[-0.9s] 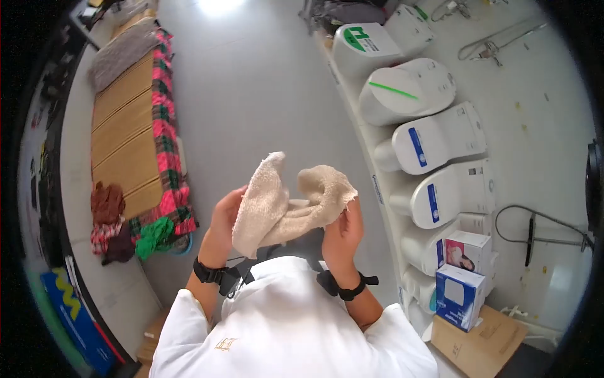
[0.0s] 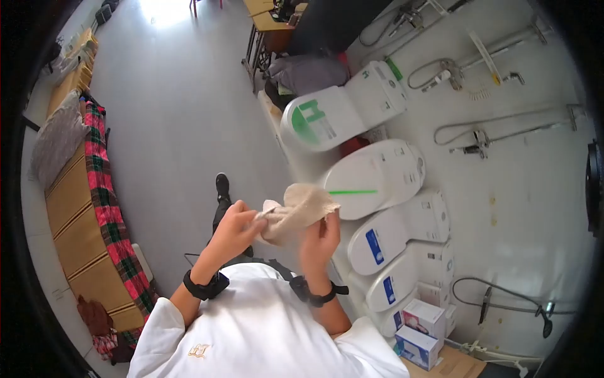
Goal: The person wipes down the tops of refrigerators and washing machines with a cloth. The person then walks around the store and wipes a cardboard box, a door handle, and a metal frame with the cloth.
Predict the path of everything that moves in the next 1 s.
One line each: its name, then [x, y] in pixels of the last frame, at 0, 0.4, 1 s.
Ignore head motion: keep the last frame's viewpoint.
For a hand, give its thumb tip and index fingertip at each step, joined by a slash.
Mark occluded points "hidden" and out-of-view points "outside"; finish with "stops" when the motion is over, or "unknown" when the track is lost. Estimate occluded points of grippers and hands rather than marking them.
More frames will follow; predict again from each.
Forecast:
beige cloth: [296, 213] [279, 61] outside
left hand: [262, 220]/[260, 219] [237, 46]/[247, 55] outside
right hand: [312, 214]/[319, 197] [319, 73]/[322, 70] outside

